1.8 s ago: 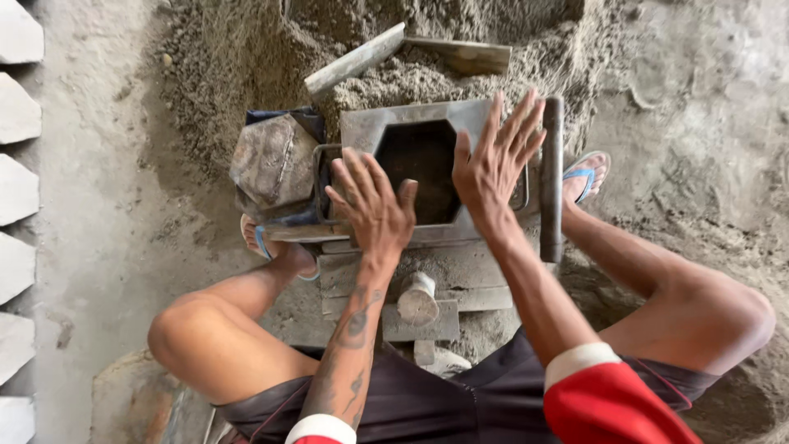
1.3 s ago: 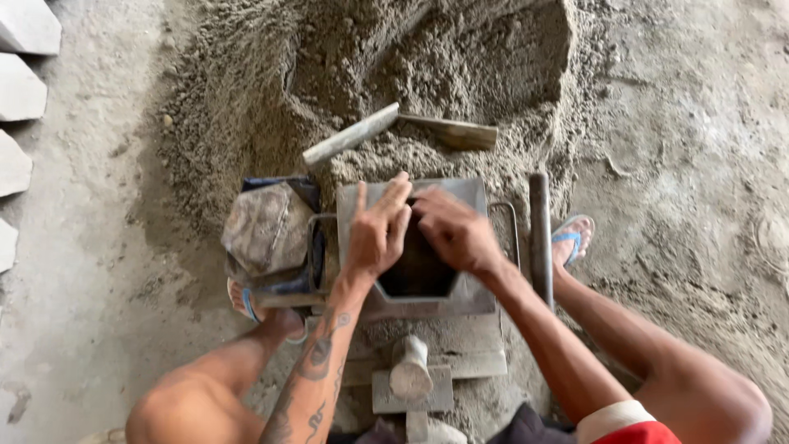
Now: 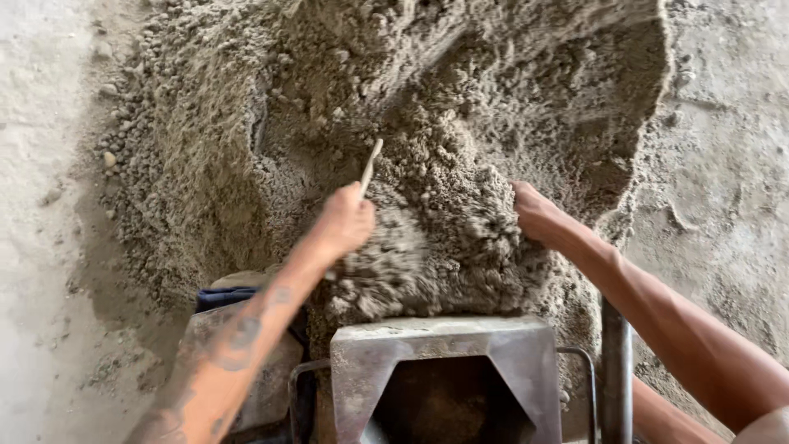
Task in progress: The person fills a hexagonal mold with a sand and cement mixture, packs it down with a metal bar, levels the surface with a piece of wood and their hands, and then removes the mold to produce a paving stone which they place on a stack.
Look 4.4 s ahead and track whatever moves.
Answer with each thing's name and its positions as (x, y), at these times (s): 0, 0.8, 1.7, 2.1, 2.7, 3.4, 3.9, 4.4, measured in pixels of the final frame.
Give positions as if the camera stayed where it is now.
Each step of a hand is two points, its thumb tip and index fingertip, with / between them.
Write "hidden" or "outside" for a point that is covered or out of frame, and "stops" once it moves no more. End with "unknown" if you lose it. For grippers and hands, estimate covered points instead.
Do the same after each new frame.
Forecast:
pale wooden paddle: (365, 180) (352, 206) (339, 409) (338, 407) (342, 407) (401, 372) outside (377, 362)
brown wooden paddle: hidden (542, 240) (453, 375) (436, 228) (408, 237) (486, 339) (482, 364) outside
left hand: (367, 201)/(373, 211) (370, 285)/(349, 243) outside/(340, 423) outside/(341, 425) outside/(341, 418) (412, 394)/(400, 369) outside/(322, 412) (383, 394)/(383, 356)
right hand: (522, 212)/(509, 204) (558, 236)/(529, 217) (494, 405)/(468, 392) (470, 228)/(444, 218) (461, 235)/(438, 248) (516, 396)/(497, 368) (540, 404)/(503, 380) outside

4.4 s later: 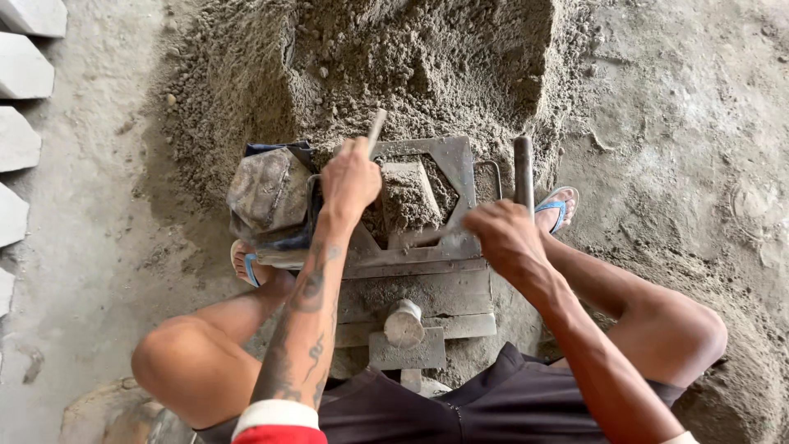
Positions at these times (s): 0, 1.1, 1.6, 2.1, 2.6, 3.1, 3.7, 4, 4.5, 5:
pale wooden paddle: (362, 158) (345, 204) (386, 188) (373, 192) (389, 187) (344, 106) (350, 113) stops
brown wooden paddle: (456, 231) (436, 126) (439, 139) (440, 188) (434, 225) (448, 159) (430, 100) stops
left hand: (365, 164)/(366, 149) (345, 203)/(344, 200) (381, 191)/(387, 181) (382, 194)/(371, 183) (403, 180)/(412, 179) (333, 114)/(346, 107) (358, 111)/(360, 98) (449, 150)/(442, 99) (496, 241)/(508, 188) (227, 351)/(170, 308)
right hand: (479, 216)/(473, 232) (454, 116)/(434, 116) (462, 159)/(451, 157) (459, 218)/(455, 209) (453, 219)/(458, 217) (477, 131)/(472, 141) (435, 106)/(431, 83) (445, 105)/(414, 108) (528, 167)/(460, 153) (171, 329)/(155, 328)

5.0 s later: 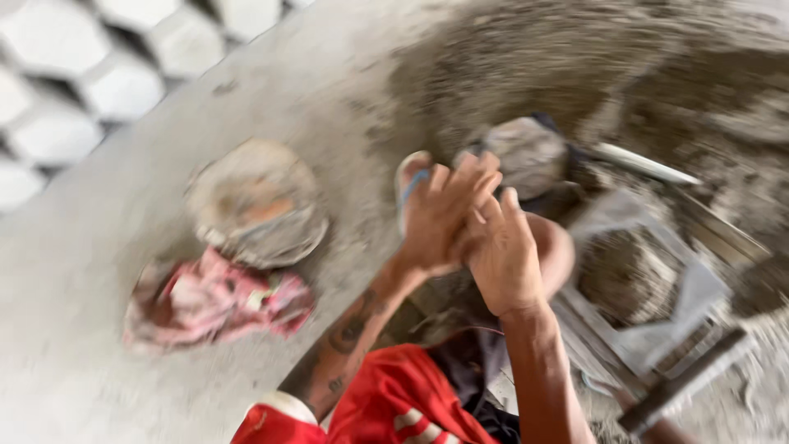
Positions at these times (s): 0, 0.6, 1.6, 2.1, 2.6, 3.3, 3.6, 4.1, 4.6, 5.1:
hexagonal press plate with handle: (261, 216) (281, 210) (714, 275) (645, 272) (652, 274) (668, 281) (669, 281) (663, 277) (659, 268) (669, 274)
round metal bar: (684, 380) (684, 380) (684, 380) (684, 380) (684, 380) (686, 389) (673, 405) (684, 370) (744, 285) (671, 292)
left hand: (492, 234)/(501, 169) (293, 224)/(279, 208) (717, 289)/(740, 264) (636, 276)/(648, 279) (646, 278)/(644, 277) (645, 298)/(654, 273) (646, 300)/(654, 273) (647, 306)/(650, 274) (596, 289)/(661, 214) (591, 285)/(652, 217)
right hand: (512, 187)/(464, 168) (310, 217)/(298, 197) (756, 270)/(735, 286) (670, 289)/(659, 308) (670, 287)/(656, 300) (665, 369)/(626, 375) (650, 388)/(643, 398) (631, 390)/(623, 416) (703, 312)/(660, 330) (667, 304)/(615, 325)

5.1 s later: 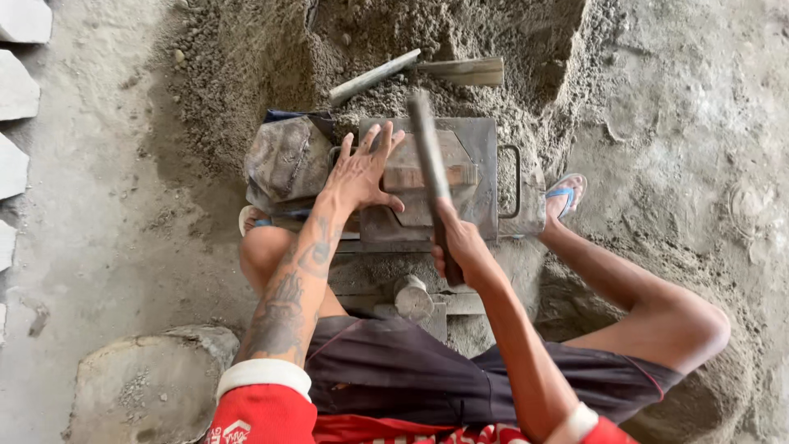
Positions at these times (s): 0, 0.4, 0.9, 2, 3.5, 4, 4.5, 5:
hexagonal press plate with handle: (423, 176) (423, 182) (421, 179) (418, 158) (138, 398) stops
round metal bar: (435, 187) (466, 208) (518, 207) (497, 192) stops
flat rectangular metal scraper: (642, 356) (642, 356) (642, 356) (642, 356) (642, 356) (642, 356) (614, 367) (720, 368)
left hand: (408, 216)/(397, 128) (404, 218)/(402, 136) (397, 216)/(397, 134) (396, 160)/(398, 155) (239, 272)/(229, 227) (708, 397)/(726, 371) (601, 366)/(582, 358) (687, 332)/(710, 331)
right hand: (440, 198)/(433, 240) (470, 215)/(462, 257) (526, 213)/(506, 254) (447, 179)/(447, 146) (240, 254)/(229, 234) (714, 366)/(673, 320) (599, 375)/(587, 381) (770, 389)/(772, 389)

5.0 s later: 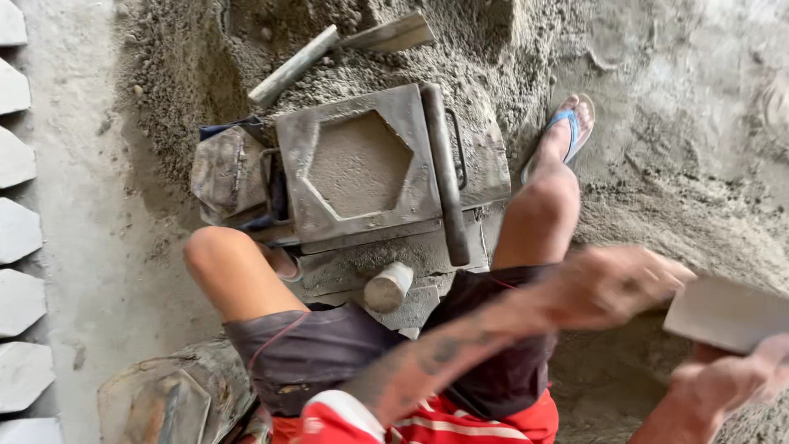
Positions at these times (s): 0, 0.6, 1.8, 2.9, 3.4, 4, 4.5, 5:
flat rectangular metal scraper: (737, 316) (390, 104) (432, 196) (771, 333) (544, 338) (525, 338) (658, 320) (619, 156)
left hand: (666, 286)/(694, 281) (209, 146)/(220, 134) (232, 150)/(245, 145) (572, 195)/(589, 190) (690, 273)/(692, 272) (656, 275)/(647, 273) (680, 256)/(672, 247) (390, 114)/(407, 87)
right hand: outside (424, 98)/(415, 104) (438, 204)/(439, 222) (752, 331)/(737, 334) (567, 340)/(551, 336) (512, 333)/(512, 328) (640, 326)/(642, 321) (607, 186)/(615, 186)

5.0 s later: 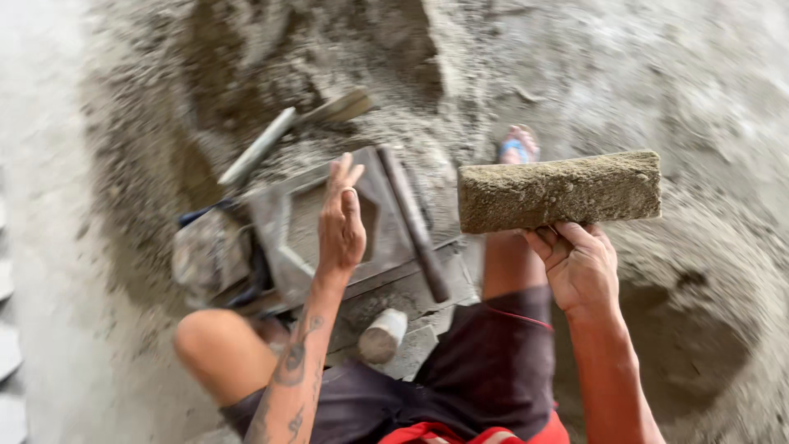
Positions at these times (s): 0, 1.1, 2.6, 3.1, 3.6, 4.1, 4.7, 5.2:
flat rectangular metal scraper: (558, 192) (352, 183) (363, 187) (361, 186) (299, 260) (356, 213) (354, 157) (352, 262)
left hand: (351, 194)/(363, 166) (309, 234)/(307, 228) (326, 231)/(319, 229) (326, 224)/(319, 229) (236, 224)/(216, 203) (236, 217)/(225, 197) (231, 224)/(233, 210) (203, 222)/(206, 206)
right hand: (556, 219)/(563, 218) (363, 203)/(373, 205) (372, 197)/(376, 200) (371, 197)/(376, 200) (294, 259)/(314, 261) (354, 214)/(376, 228) (357, 165)/(359, 170) (352, 234)/(355, 243)

